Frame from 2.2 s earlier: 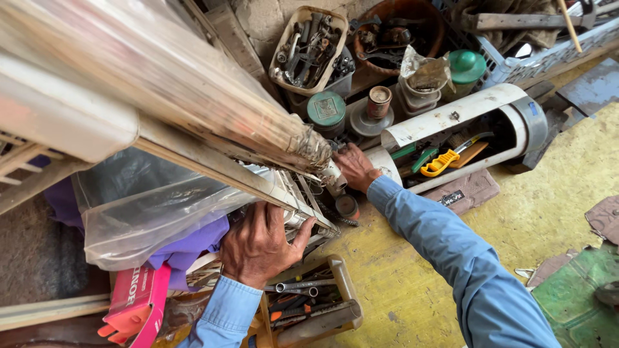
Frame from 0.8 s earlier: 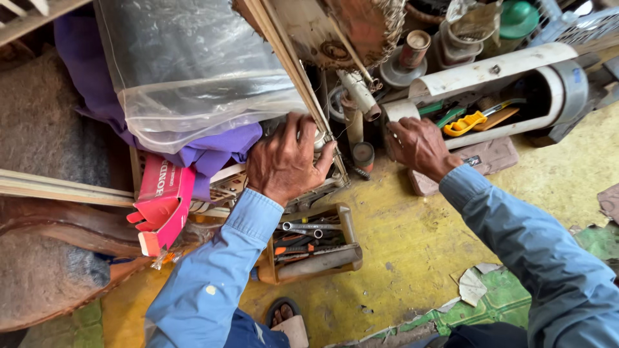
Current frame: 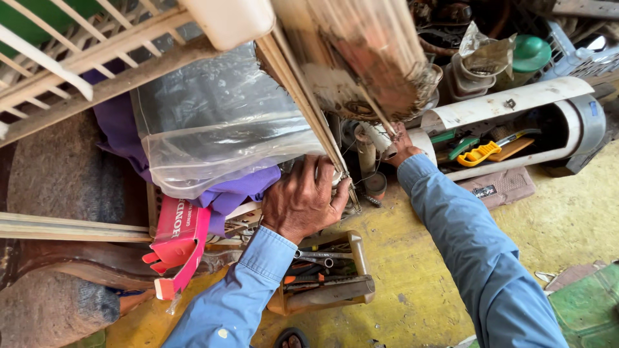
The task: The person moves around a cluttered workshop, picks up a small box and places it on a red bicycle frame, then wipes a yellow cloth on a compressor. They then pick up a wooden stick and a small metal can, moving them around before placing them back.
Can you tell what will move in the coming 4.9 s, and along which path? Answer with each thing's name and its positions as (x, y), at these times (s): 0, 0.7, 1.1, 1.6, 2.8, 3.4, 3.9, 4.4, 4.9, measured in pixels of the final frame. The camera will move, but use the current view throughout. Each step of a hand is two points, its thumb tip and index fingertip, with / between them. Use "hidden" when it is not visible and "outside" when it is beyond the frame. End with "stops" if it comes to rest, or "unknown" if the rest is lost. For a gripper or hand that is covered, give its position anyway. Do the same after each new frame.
small dark metal can: (384, 83) (384, 83) (384, 83) (384, 83) (384, 83) (425, 124) (472, 171) (450, 279) (425, 306)
round green can lid: (380, 72) (380, 72) (380, 72) (380, 72) (380, 72) (437, 108) (512, 155) (488, 259) outside
left hand: (345, 178)/(325, 162) (345, 178)/(328, 161) (346, 177)/(327, 159) (344, 179)/(323, 147) (346, 178)/(326, 160) (343, 178)/(320, 163) (352, 183)/(324, 157) (432, 229)/(416, 201) (362, 233)/(407, 217)
right hand: (373, 149)/(366, 122) (386, 110)/(389, 83) (363, 20)/(371, 1) (396, 67)/(394, 68) (389, 106)/(401, 81) (367, 86)/(388, 53) (482, 184)/(505, 109) (478, 251)/(474, 179) (609, 315)/(545, 210)

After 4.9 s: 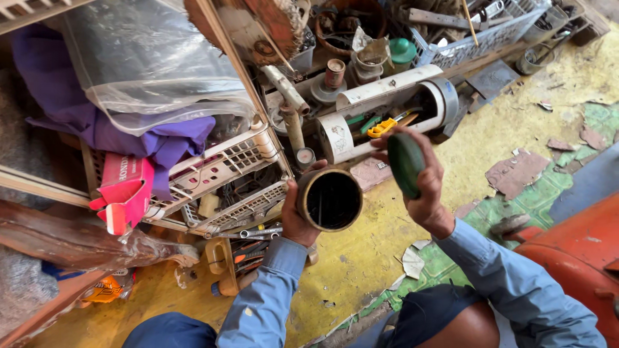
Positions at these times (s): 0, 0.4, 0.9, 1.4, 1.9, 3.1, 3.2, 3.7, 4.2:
small dark metal can: (330, 199) (339, 196) (347, 193) (347, 192) (332, 164) (329, 189) stops
round green can lid: (405, 165) (381, 190) (373, 190) (371, 187) (353, 153) (333, 185) stops
left hand: (288, 179)/(323, 164) (304, 177)/(332, 165) (334, 176)/(338, 168) (342, 176)/(338, 173) (324, 164)/(299, 133) (264, 149)/(246, 127) (263, 149)/(246, 128) (259, 144)/(244, 130) (258, 144)/(243, 127)
right hand: (428, 170)/(397, 127) (372, 216)/(373, 155) (365, 209)/(371, 155) (360, 204)/(359, 151) (339, 174)/(354, 124) (329, 204)/(333, 169) (329, 203)/(332, 169) (306, 136)/(300, 119) (299, 105)/(288, 99)

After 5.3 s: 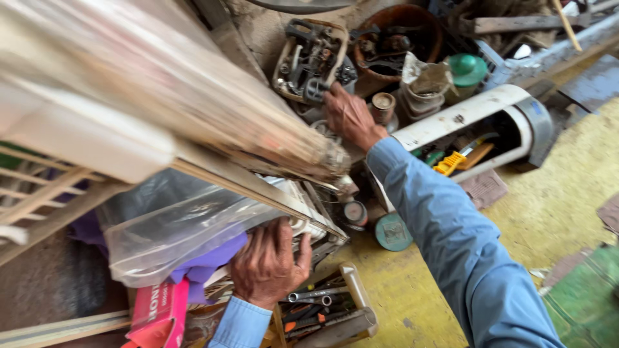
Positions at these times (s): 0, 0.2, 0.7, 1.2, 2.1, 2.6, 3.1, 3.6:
left hand: (303, 231)/(284, 215) (304, 232)/(284, 214) (302, 233)/(282, 212) (303, 233)/(283, 213) (309, 233)/(293, 215) (310, 233)/(295, 214) stops
right hand: (329, 107)/(329, 101) (317, 93)/(313, 84) (326, 100)/(313, 83) (332, 100)/(319, 79) (378, 336)/(369, 296) (373, 335)/(365, 294) (364, 281)/(363, 274) (332, 270)/(333, 285)

